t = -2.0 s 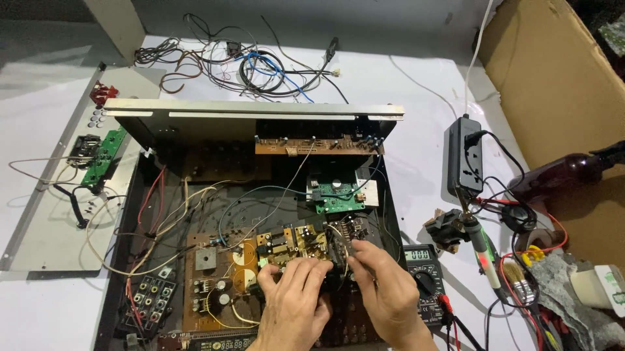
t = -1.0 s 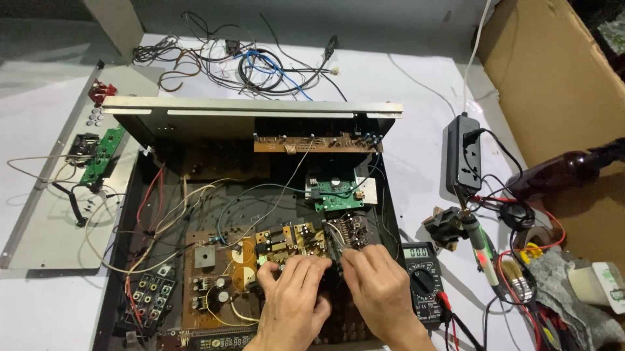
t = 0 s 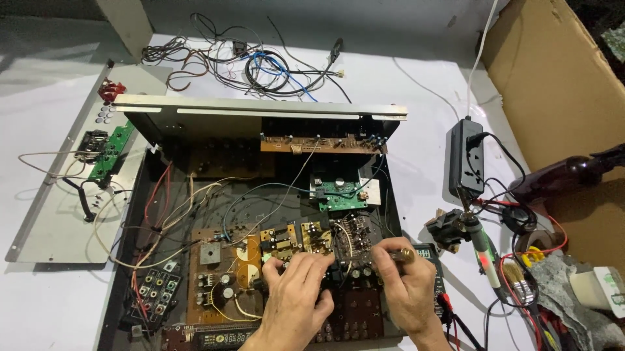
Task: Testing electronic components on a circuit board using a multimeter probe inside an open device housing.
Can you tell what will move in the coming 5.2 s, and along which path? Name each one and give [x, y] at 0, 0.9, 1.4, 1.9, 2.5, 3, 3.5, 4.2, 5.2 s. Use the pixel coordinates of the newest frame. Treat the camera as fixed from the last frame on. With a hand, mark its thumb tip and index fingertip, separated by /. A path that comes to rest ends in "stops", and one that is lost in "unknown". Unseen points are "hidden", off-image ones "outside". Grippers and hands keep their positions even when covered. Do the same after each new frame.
clear tester screwdriver with brass cap: [393, 255] [397, 253] [395, 255] [386, 258] [378, 250] [378, 252] [380, 258] [374, 256] [373, 256]
left hand: [323, 291]/[332, 259] [322, 289]/[319, 269] stops

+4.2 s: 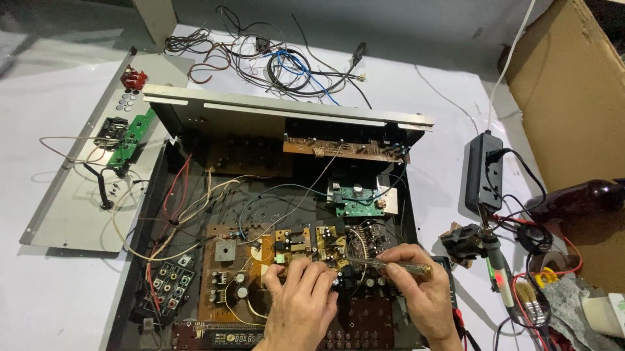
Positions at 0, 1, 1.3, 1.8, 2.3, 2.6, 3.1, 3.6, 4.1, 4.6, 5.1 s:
clear tester screwdriver with brass cap: [390, 265] [389, 266] [388, 265] [387, 266] [394, 259] [397, 260] [395, 258] [395, 258] [396, 258] stops

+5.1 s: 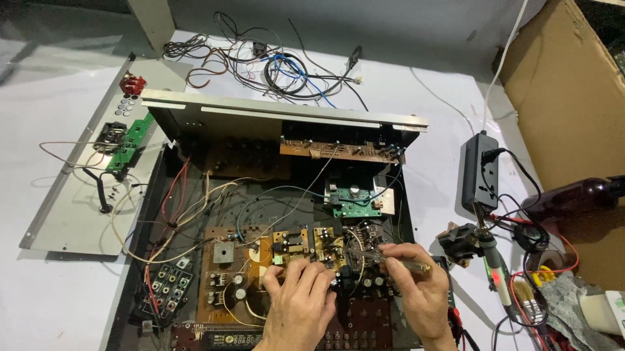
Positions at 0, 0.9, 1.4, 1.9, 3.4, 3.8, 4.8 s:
clear tester screwdriver with brass cap: [396, 260] [378, 270] [371, 268] [372, 268] [403, 261] [404, 269] [370, 301]
left hand: [332, 294]/[331, 274] [325, 297]/[331, 275] [324, 297]/[330, 274] [323, 297]/[330, 276] [332, 295]/[332, 275] [331, 294]/[331, 276] [315, 288]/[328, 278]
right hand: [392, 260]/[384, 256] [375, 269]/[368, 261] [369, 270]/[362, 261] [369, 269]/[361, 261] [401, 258]/[391, 257] [389, 264]/[383, 261] [351, 284]/[357, 283]

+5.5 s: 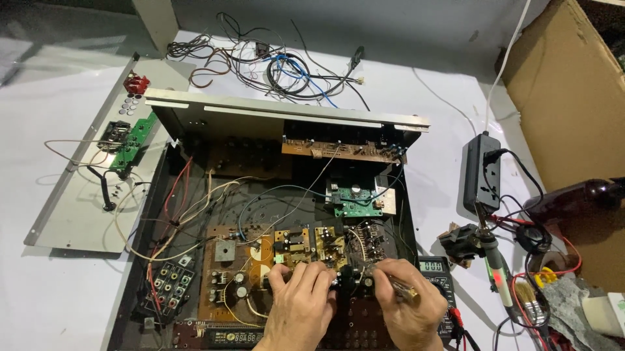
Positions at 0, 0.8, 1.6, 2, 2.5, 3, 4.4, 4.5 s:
clear tester screwdriver with brass cap: [394, 283] [399, 277] [386, 291] [396, 279] [407, 284] [397, 278] [388, 296] [385, 298]
right hand: [376, 271]/[379, 270] [381, 266]/[378, 266] [368, 275]/[369, 279] [376, 270]/[375, 271] [389, 273]/[384, 272] [382, 272]/[380, 272] [371, 278]/[373, 283] [368, 279]/[370, 284]

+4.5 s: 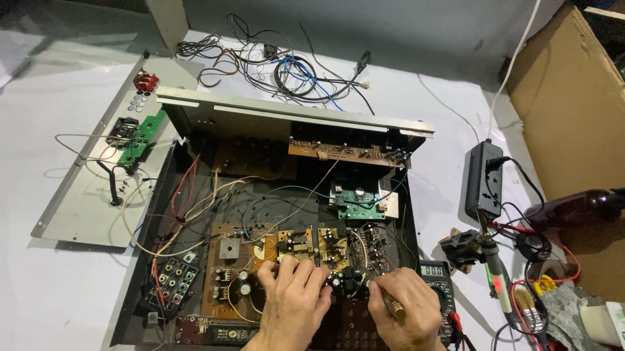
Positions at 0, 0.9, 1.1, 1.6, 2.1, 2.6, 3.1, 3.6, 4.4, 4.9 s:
clear tester screwdriver with brass cap: [388, 300] [397, 285] [396, 284] [396, 284] [420, 286] [424, 279] [419, 280] [403, 293] [411, 284] [413, 283]
left hand: [328, 289]/[325, 275] [329, 289]/[326, 275] [329, 288]/[326, 276] [329, 288]/[326, 276] [329, 289]/[326, 274] [342, 300]/[346, 278] [336, 299]/[345, 279] [328, 299]/[343, 280] [332, 297]/[345, 279] [335, 297]/[343, 281]
right hand: [371, 281]/[373, 286] [379, 275]/[379, 271] [380, 275]/[378, 269] [380, 275]/[378, 270] [402, 276]/[396, 271] [406, 267]/[401, 274] [400, 268]/[399, 276] [384, 276]/[386, 282] [396, 269]/[392, 274] [397, 269]/[393, 274]

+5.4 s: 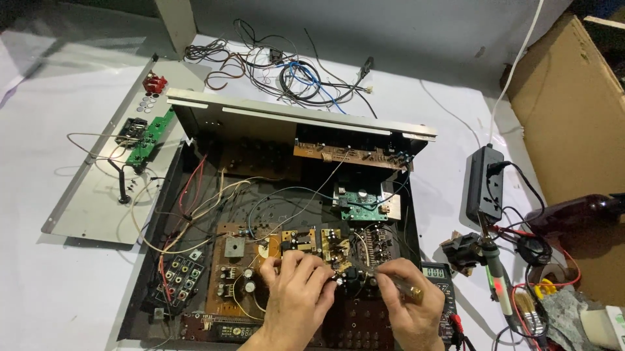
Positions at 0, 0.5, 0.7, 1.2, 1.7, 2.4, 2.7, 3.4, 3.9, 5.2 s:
clear tester screwdriver with brass cap: [400, 285] [416, 286] [398, 291] [362, 310] [366, 308] [357, 311] [355, 310] [360, 309] [368, 306] [368, 304]
right hand: [381, 276]/[379, 273] [396, 273]/[393, 277] [379, 275]/[381, 275] [353, 286]/[356, 286] [353, 284]/[359, 283] [349, 287]/[352, 283] [350, 285]/[353, 283] [351, 285]/[356, 283] [359, 280]/[363, 284] [360, 280]/[364, 285]

